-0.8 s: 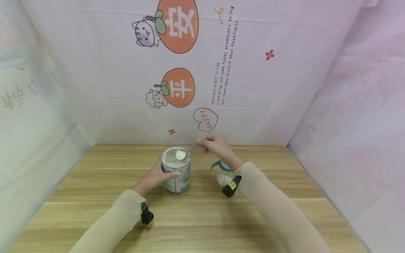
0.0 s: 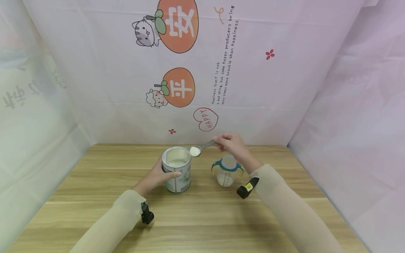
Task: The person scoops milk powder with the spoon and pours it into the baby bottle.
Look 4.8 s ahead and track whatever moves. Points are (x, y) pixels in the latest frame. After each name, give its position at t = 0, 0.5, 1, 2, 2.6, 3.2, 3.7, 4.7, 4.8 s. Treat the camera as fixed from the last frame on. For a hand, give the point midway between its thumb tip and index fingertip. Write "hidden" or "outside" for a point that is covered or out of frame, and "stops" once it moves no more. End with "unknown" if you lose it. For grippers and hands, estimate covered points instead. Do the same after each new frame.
metal measuring spoon: (203, 147) (219, 147) (233, 150) (239, 153) (238, 156) (237, 158) stops
right hand: (218, 140) (234, 141) (247, 144) (255, 148) (253, 152) (250, 155) (247, 157) (246, 160) (245, 160)

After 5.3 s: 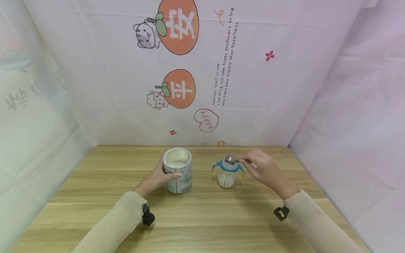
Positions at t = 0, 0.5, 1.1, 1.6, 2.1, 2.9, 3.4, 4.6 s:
metal measuring spoon: (235, 161) (237, 158) (238, 155) (239, 155) (236, 154) (217, 151) (204, 148) (186, 154)
right hand: (245, 162) (249, 157) (254, 152) (255, 151) (252, 151) (234, 148) (221, 145) (200, 145)

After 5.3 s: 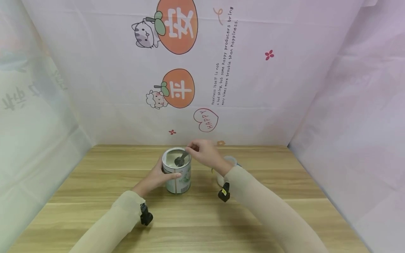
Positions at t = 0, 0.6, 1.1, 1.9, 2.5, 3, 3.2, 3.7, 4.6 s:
metal measuring spoon: (183, 157) (180, 159) (179, 162) (178, 164) (177, 163) (176, 162) (176, 161) (178, 160) (182, 156)
right hand: (190, 151) (184, 154) (182, 158) (180, 162) (179, 160) (181, 156) (182, 154) (187, 151) (195, 148)

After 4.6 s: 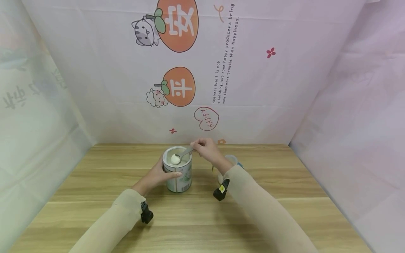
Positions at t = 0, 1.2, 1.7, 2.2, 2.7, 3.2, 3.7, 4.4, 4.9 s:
metal measuring spoon: (182, 155) (183, 156) (185, 153) (190, 151) (198, 148) (207, 148) (220, 147) (237, 150) (240, 152)
right hand: (195, 147) (196, 147) (200, 145) (204, 143) (213, 141) (222, 140) (235, 141) (253, 144) (255, 146)

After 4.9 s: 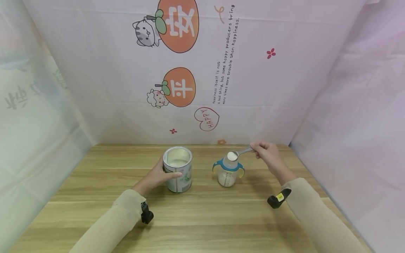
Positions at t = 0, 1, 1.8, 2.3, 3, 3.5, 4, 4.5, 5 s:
metal measuring spoon: (240, 153) (238, 156) (236, 158) (235, 160) (235, 160) (235, 160) (236, 159) (237, 156) (238, 154)
right hand: (255, 146) (250, 149) (245, 155) (242, 159) (241, 162) (241, 162) (245, 158) (248, 154) (253, 149)

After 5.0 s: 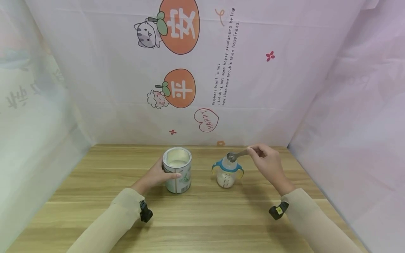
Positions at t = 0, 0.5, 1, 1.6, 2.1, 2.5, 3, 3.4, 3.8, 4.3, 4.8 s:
metal measuring spoon: (237, 155) (237, 153) (231, 150) (214, 148) (198, 148) (190, 151) (184, 155) (180, 158) (182, 158) (183, 160) (181, 162)
right hand: (252, 150) (253, 147) (247, 146) (230, 144) (214, 143) (206, 145) (196, 147) (189, 150) (187, 152) (185, 155) (184, 161)

